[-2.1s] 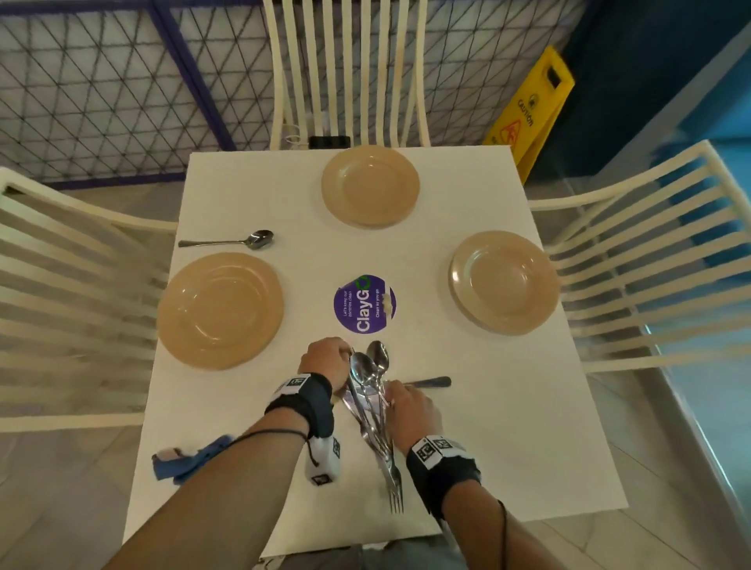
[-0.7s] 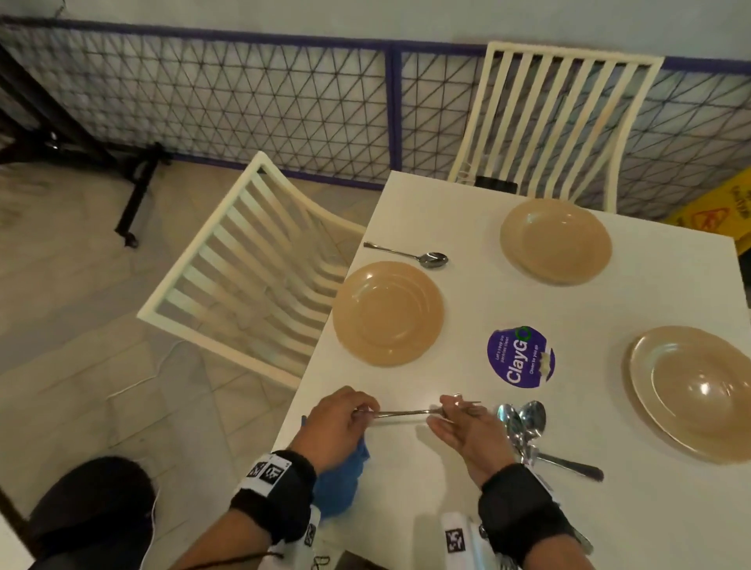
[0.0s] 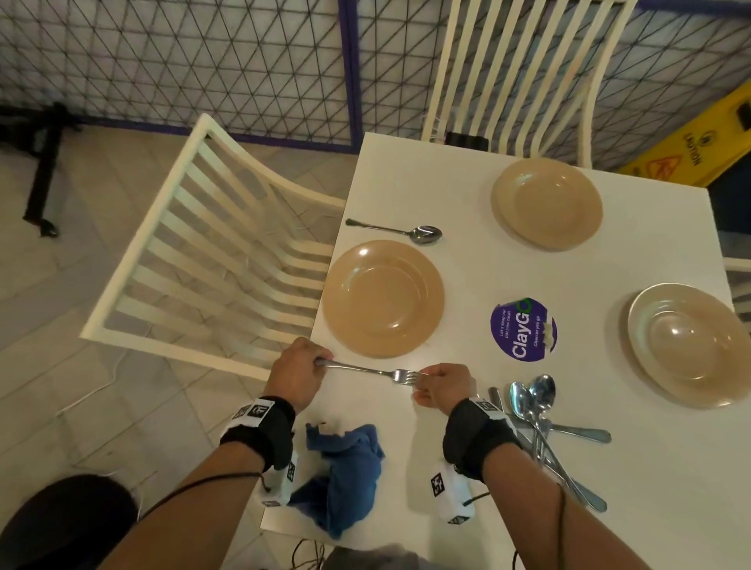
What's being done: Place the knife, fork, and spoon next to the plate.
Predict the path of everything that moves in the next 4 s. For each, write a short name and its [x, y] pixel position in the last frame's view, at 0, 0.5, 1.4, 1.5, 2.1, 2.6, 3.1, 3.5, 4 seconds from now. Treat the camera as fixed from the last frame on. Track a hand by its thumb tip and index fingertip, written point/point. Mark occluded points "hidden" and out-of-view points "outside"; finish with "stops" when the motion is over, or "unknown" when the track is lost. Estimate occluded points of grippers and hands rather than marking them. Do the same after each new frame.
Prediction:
silver table knife: hidden hidden [522, 443] [531, 452] [483, 454] [370, 417] [358, 401] [363, 399] [364, 399]
left hand: [322, 365]/[331, 361] [338, 366]/[345, 356] [530, 451]/[505, 435] [539, 450]/[515, 448] [469, 437]/[470, 436] [325, 420]/[325, 405] [313, 398]/[317, 390] [314, 391]/[317, 380] [312, 394]/[317, 378]
right hand: [418, 383]/[418, 381] [451, 396]/[449, 392] [535, 496]/[539, 466] [544, 497]/[544, 465] [528, 476]/[512, 463] [426, 425]/[423, 424] [403, 408]/[419, 413] [409, 402]/[430, 406] [414, 403]/[433, 403]

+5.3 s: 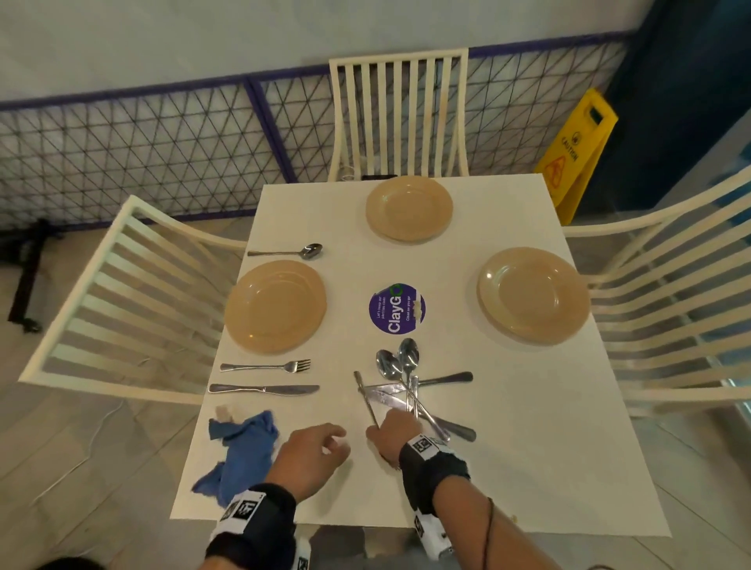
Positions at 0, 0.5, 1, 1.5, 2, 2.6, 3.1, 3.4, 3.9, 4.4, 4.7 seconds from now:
silver fork: [373, 417] [358, 398] [342, 261] [409, 195] [467, 192] [462, 209] [462, 206] stops
silver table knife: [425, 415] [425, 415] [425, 415] [425, 415] [425, 415] [425, 415] [425, 415] [425, 415] [425, 415] [425, 415] [440, 426]
left hand: [347, 441]/[346, 430] [350, 395]/[360, 396] [340, 251]/[341, 257] [404, 171]/[404, 172] [469, 167]/[469, 156] [464, 187]/[461, 181] [465, 181]/[464, 178] [463, 174]/[465, 170] [441, 242]/[445, 240] [387, 399]/[397, 390] [424, 434]/[434, 419]
right hand: [370, 426]/[385, 429] [359, 407]/[358, 416] [352, 278]/[342, 280] [416, 229]/[404, 215] [470, 215]/[465, 209] [467, 220]/[468, 217] [467, 212]/[469, 211] [472, 211]/[475, 211] [476, 261]/[476, 256] [456, 424]/[450, 409] [459, 432]/[460, 427]

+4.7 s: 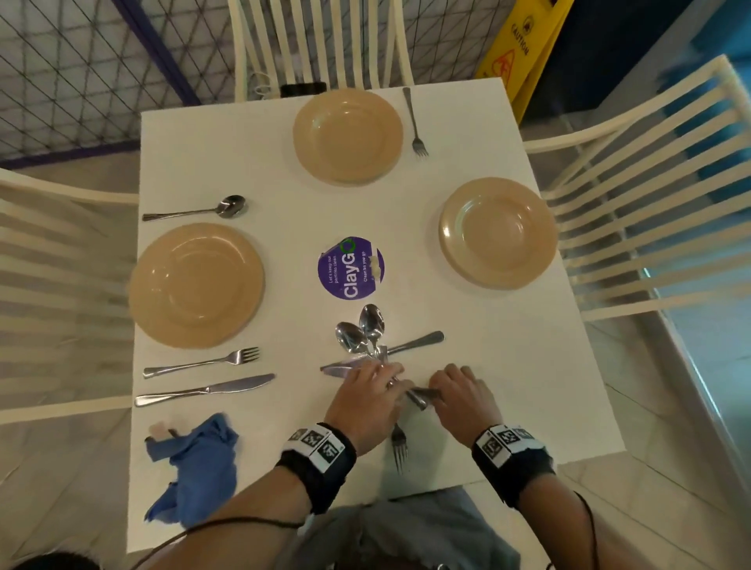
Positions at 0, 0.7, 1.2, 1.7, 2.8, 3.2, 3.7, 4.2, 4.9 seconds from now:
silver table knife: [413, 391] [442, 402] [503, 352] [456, 267] [449, 115] [442, 122] stops
left hand: [399, 409]/[407, 390] [400, 407]/[399, 384] [474, 317]/[454, 278] [413, 278]/[420, 273] [458, 133]/[450, 129] [454, 139]/[446, 129] [449, 138]/[442, 127] [452, 138]/[441, 125] [388, 236]/[387, 229]
right hand: [434, 397]/[434, 390] [492, 428]/[489, 422] [542, 391]/[538, 383] [501, 260]/[497, 255] [440, 111]/[441, 107] [431, 114]/[440, 114] [431, 116]/[436, 108] [434, 113]/[440, 101] [443, 194]/[443, 188]

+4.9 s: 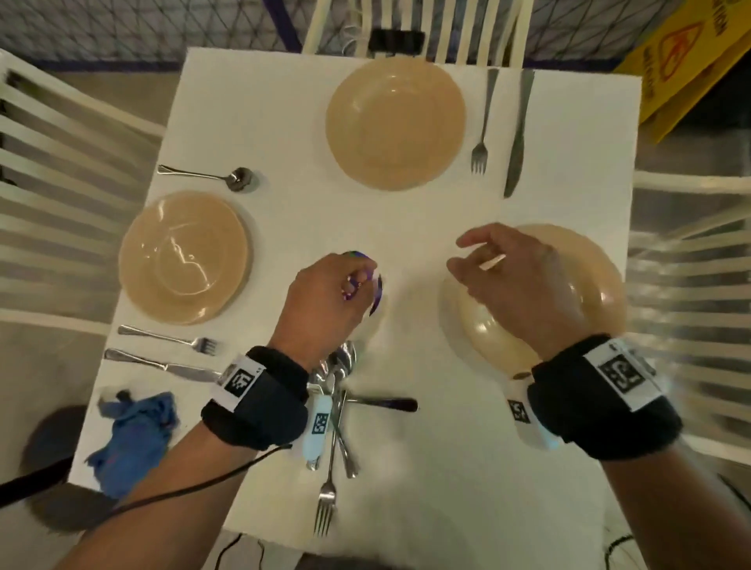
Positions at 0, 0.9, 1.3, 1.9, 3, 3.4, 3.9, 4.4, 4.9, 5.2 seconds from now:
silver spoon: [333, 421] [316, 409] [303, 341] [256, 126] [303, 102] stops
silver spoon: [331, 397] [331, 397] [331, 397] [331, 397] [331, 397] [331, 397] [331, 397] [331, 397] [325, 412] [325, 410]
left hand: [371, 282]/[377, 270] [275, 360]/[289, 358] [234, 363]/[237, 333] [228, 167]/[245, 149] [290, 121]/[299, 118] [283, 122]/[294, 113] [265, 189]/[278, 177] [305, 421]/[311, 422] [339, 359]/[345, 327] [338, 345]/[351, 334]
right hand: [450, 257]/[456, 246] [351, 438]/[346, 441] [362, 347]/[365, 331] [256, 62]/[259, 55] [286, 111]/[298, 111] [284, 108]/[295, 108] [284, 198]/[290, 190] [332, 440]/[342, 433] [357, 415]/[360, 405] [346, 412]/[353, 403]

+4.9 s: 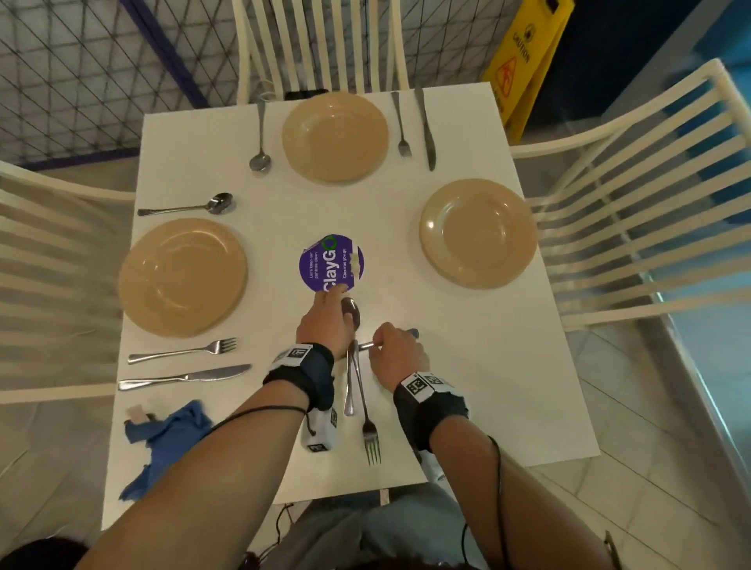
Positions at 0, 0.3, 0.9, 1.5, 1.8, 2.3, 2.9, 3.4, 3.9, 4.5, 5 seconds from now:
silver spoon: [350, 354] [352, 356] [304, 296] [452, 192] [469, 166] [458, 177] [457, 183] [461, 180] [466, 175] stops
silver table knife: [366, 346] [366, 346] [366, 346] [366, 346] [366, 346] [366, 346] [366, 346] [366, 346] [366, 346] [360, 349] [354, 296]
left hand: [347, 312]/[344, 289] [343, 303]/[350, 295] [281, 242]/[299, 244] [420, 182]/[422, 165] [430, 169]/[425, 158] [425, 177]/[423, 166] [421, 181]/[421, 171] [422, 178]/[415, 170] [336, 298]/[338, 292] [319, 361]/[322, 351] [311, 300]/[317, 292]
right hand: [376, 347]/[375, 342] [367, 347]/[369, 343] [385, 332]/[385, 333] [527, 195]/[523, 193] [538, 167]/[540, 158] [503, 167]/[510, 167] [507, 175]/[508, 176] [511, 169]/[518, 172] [441, 268]/[437, 264] [398, 341]/[395, 333] [400, 296]/[396, 292]

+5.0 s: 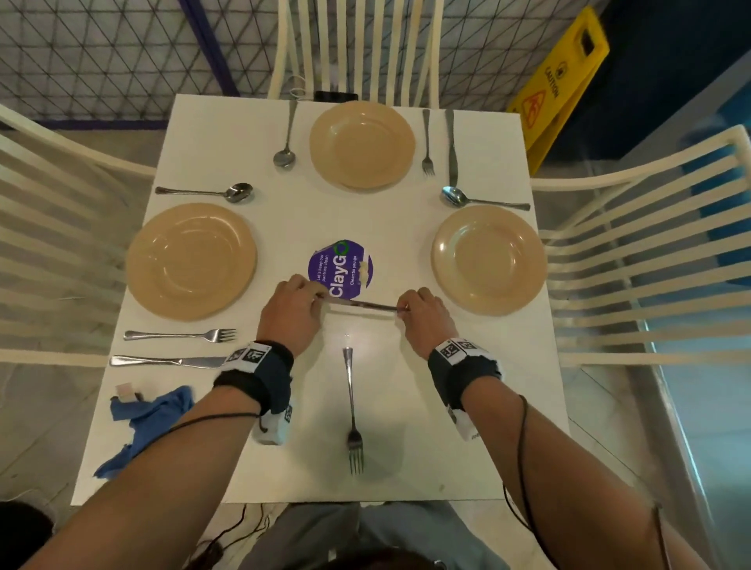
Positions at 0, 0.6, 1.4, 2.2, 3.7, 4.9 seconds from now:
silver table knife: [359, 304] [472, 378] [491, 365] [488, 363] [496, 366] [496, 366]
silver fork: [352, 410] [352, 410] [352, 410] [352, 410] [449, 358] [490, 331]
left hand: [317, 302]/[324, 296] [439, 379]/[453, 368] [456, 367]/[459, 358] [451, 368]/[453, 354] [393, 355]/[403, 355] [454, 338]/[448, 316]
right hand: [405, 312]/[401, 306] [512, 388]/[507, 382] [531, 367]/[526, 366] [527, 370]/[528, 358] [468, 363]/[460, 357] [539, 332]/[530, 324]

